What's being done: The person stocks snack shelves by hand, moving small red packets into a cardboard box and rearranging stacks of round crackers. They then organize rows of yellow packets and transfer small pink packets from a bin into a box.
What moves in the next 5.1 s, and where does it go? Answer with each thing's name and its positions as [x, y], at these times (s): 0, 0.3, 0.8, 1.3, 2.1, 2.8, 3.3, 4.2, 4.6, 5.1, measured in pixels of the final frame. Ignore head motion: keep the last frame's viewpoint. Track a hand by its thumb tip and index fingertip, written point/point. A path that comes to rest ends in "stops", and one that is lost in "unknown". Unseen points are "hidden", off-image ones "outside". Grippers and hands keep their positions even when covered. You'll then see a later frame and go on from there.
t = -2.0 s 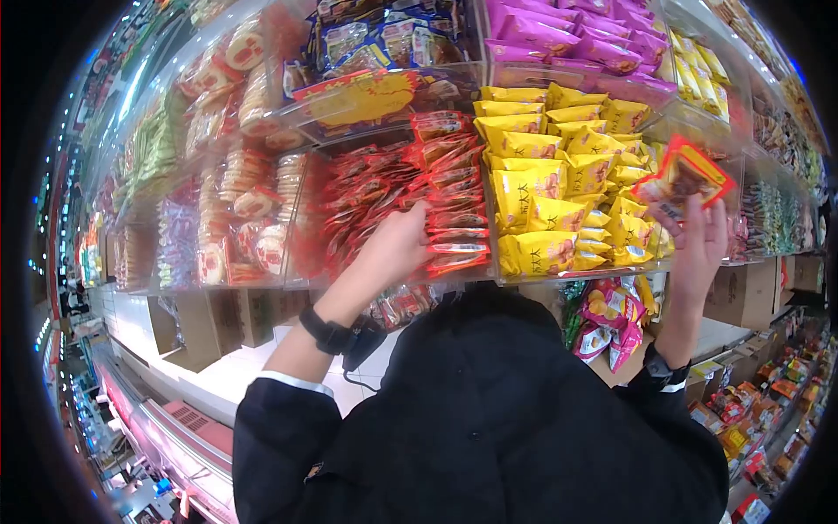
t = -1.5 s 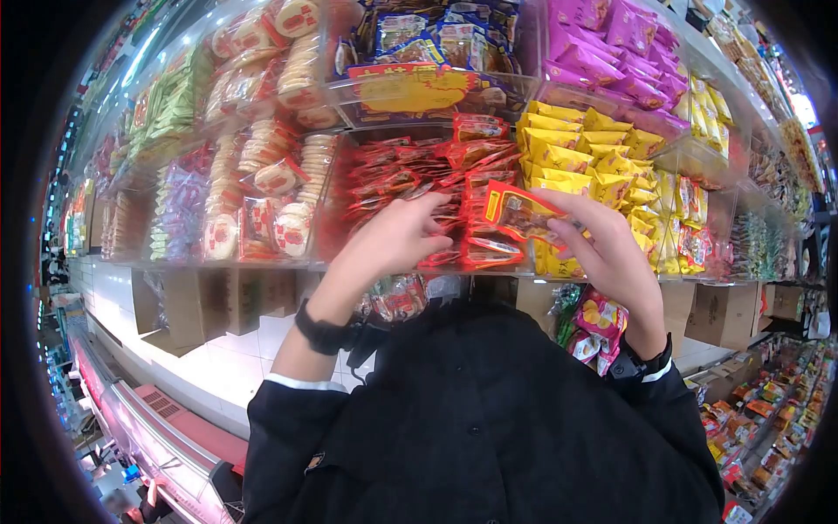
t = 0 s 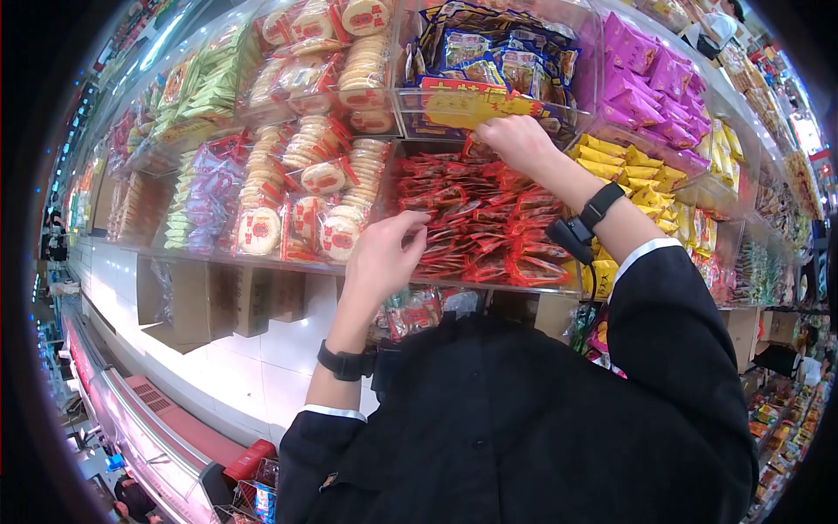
small red snack packet: [477, 148] [469, 146] [455, 152] [439, 142] [441, 153] [436, 149] [452, 152] [464, 162] hidden hidden
left hand: [422, 233]/[422, 217] [422, 233]/[423, 218] [420, 215]/[422, 204] [410, 213]/[410, 202] [413, 216]/[414, 204] [413, 216]/[415, 206] [412, 216]/[412, 205] [417, 216]/[418, 205] [415, 215]/[417, 205] [368, 207]/[368, 201]
right hand: [495, 141]/[493, 141] [498, 132]/[494, 128] [470, 151]/[466, 150] [462, 135]/[464, 133] [456, 143]/[454, 141] [457, 134]/[430, 118] [463, 147]/[462, 148] [471, 161]/[466, 161] [608, 132]/[590, 117] [712, 293]/[714, 293]

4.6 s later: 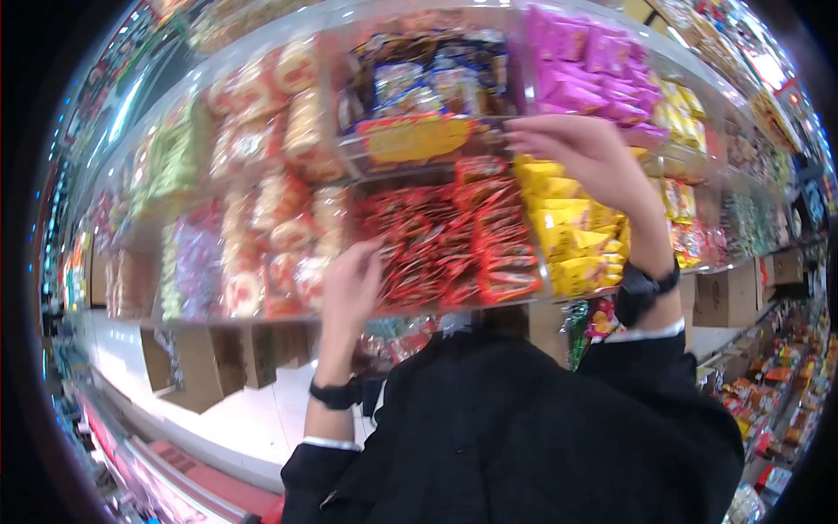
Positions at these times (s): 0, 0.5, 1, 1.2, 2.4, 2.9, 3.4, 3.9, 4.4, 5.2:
small red snack packet: [685, 241] [685, 241] [689, 236] [710, 211] [417, 178] [427, 185] [435, 182] [432, 186] [430, 193] hidden
left hand: [375, 257]/[376, 247] [336, 255]/[335, 249] [347, 256]/[346, 252] [357, 253]/[357, 246] [368, 258]/[370, 252] [368, 255]/[368, 249] [368, 255]/[368, 249] [367, 254]/[367, 249] [367, 255]/[367, 248] [352, 258]/[353, 251]
right hand: [534, 138]/[514, 126] [700, 259]/[703, 258] [700, 237]/[702, 241] [725, 218]/[729, 210] [428, 164]/[428, 163] [438, 178]/[438, 177] [446, 169]/[445, 171] [441, 176]/[441, 177] [441, 176]/[440, 171] [695, 250]/[701, 245]

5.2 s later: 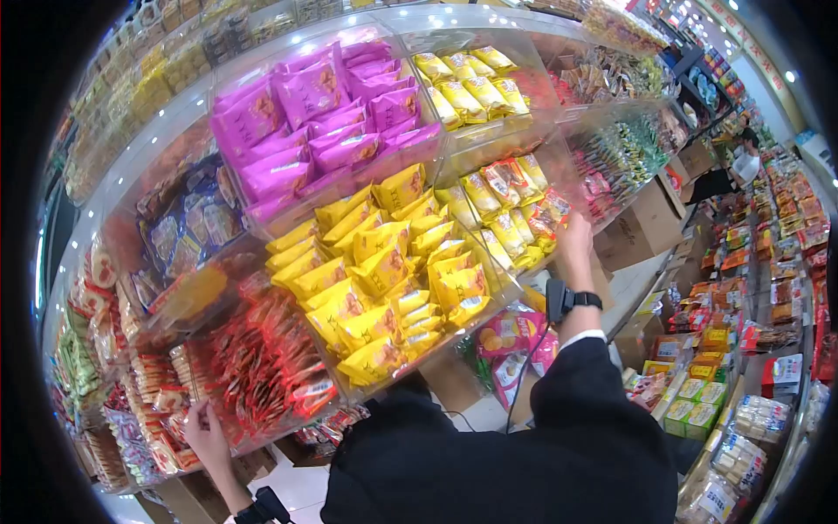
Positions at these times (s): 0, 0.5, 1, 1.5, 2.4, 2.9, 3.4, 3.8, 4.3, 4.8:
small red snack packet: [547, 215] [543, 219] [544, 206] [543, 217] [200, 333] [235, 307] [235, 310] [228, 317] hidden hidden
right hand: [560, 223]/[567, 212] [561, 200]/[566, 194] [538, 221]/[550, 196] [545, 215]/[550, 208] [200, 319]/[198, 316] [235, 293]/[234, 293] [238, 295]/[235, 293] [349, 216]/[341, 198] [494, 196]/[503, 167] [481, 190]/[479, 160]

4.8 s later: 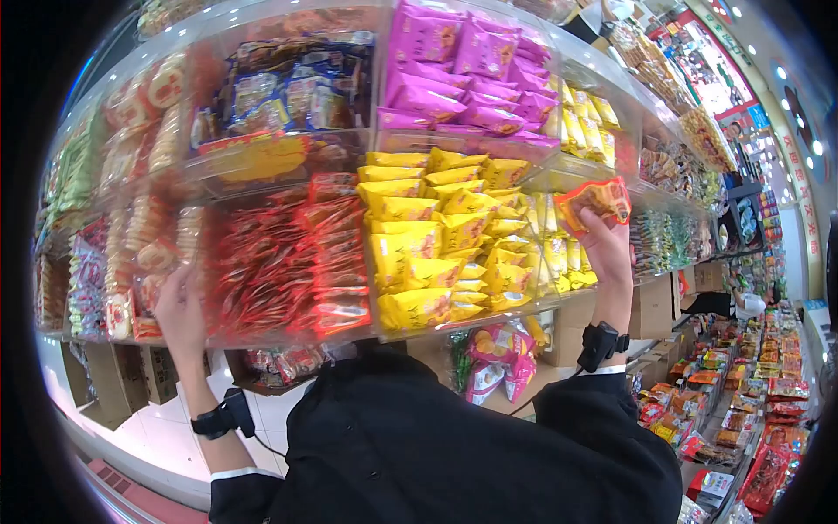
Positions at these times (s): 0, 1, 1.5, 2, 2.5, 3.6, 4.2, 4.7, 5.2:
small red snack packet: [593, 206] [187, 261] [229, 206] [253, 197] [237, 221] hidden hidden hidden hidden
small red snack packet: hidden hidden hidden hidden hidden [617, 198] [273, 305] [217, 189] [224, 187]
left hand: [189, 278]/[188, 269] [188, 283]/[185, 275] [185, 279]/[184, 270] [185, 279]/[186, 269] [184, 280]/[185, 270] [182, 275]/[181, 268] [270, 324]/[263, 296] [187, 427]/[182, 415] [171, 439]/[172, 429]
right hand: [584, 210]/[588, 186] [195, 273]/[184, 252] [233, 198]/[238, 190] [264, 189]/[270, 183] [252, 205]/[260, 193] [608, 213]/[611, 215] [298, 316]/[281, 304] [216, 195]/[227, 190] [222, 191]/[235, 186]

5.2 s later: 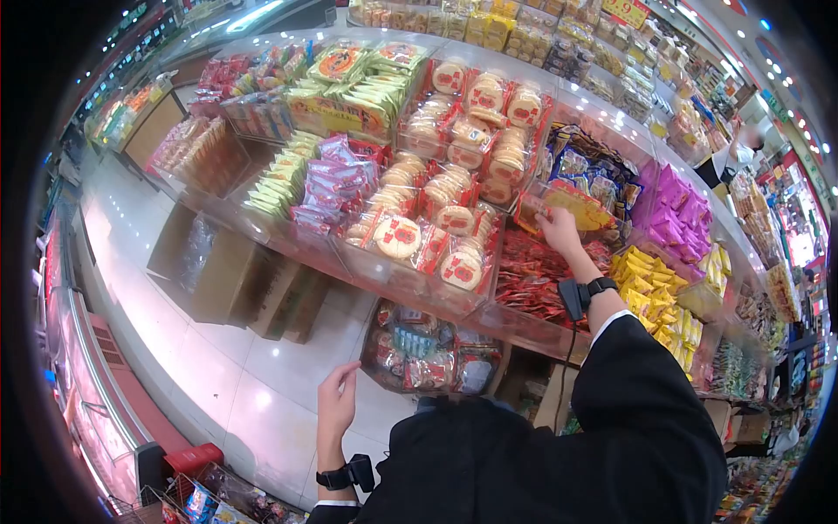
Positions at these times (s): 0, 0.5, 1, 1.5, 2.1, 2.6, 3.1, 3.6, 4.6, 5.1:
small red snack packet: [530, 211] [525, 219] [518, 224] [521, 229] hidden hidden hidden hidden hidden hidden
clear pack of round rice crackers: [397, 237] [397, 237] [397, 237] [397, 237] [397, 237] [397, 237] [397, 237] [439, 230] [395, 216] [426, 205]
clear pack of round rice crackers: [432, 250] [432, 250] [432, 250] [432, 250] [432, 250] [432, 250] [432, 250] [432, 250] [432, 250] [415, 235]
left hand: [353, 373]/[358, 364] [363, 369]/[367, 363] [371, 370]/[374, 363] [372, 384]/[376, 377] outside unknown
right hand: [534, 214]/[539, 216] [534, 221]/[534, 216] [530, 224]/[527, 218] [534, 236]/[534, 231] [558, 391]/[569, 365] [525, 413]/[528, 393] [413, 254]/[443, 230] [435, 233]/[465, 212] [455, 225]/[457, 220] [423, 243]/[433, 231]

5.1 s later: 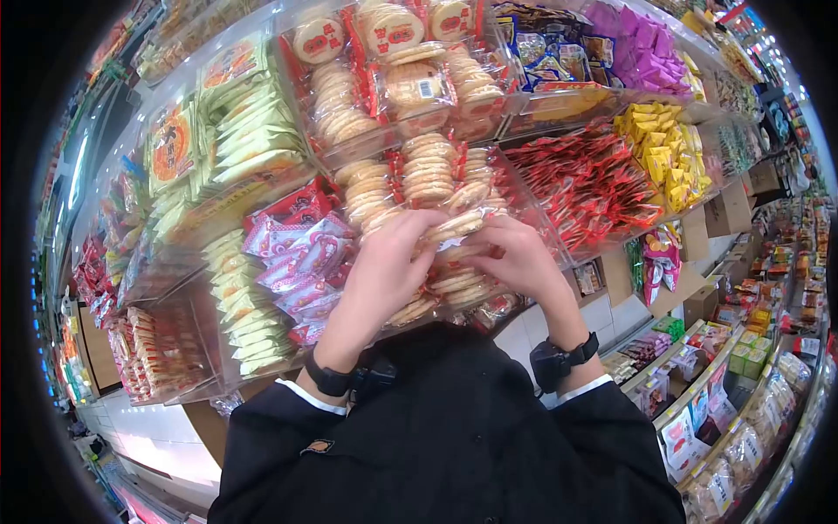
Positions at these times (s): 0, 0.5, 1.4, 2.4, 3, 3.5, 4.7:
clear pack of round rice crackers: [454, 229] [477, 235] [467, 243] [440, 241] [461, 225] [468, 218] [463, 216]
clear pack of round rice crackers: [454, 258] [474, 261] [474, 261] hidden hidden hidden hidden
clear pack of round rice crackers: [467, 196] [467, 196] [467, 196] [448, 205] [468, 177] [491, 183] [486, 196]
left hand: [437, 242]/[435, 216] [457, 253]/[454, 235] [462, 264]/[458, 245] [445, 274]/[446, 255] [445, 273]/[441, 258] [452, 226]/[454, 214] [447, 237]/[452, 209]
right hand: [470, 260]/[469, 239] [493, 264]/[478, 250] [526, 262]/[524, 232] [466, 227]/[462, 191] [489, 198]/[491, 160] [516, 201]/[521, 171] [487, 194]/[481, 170]

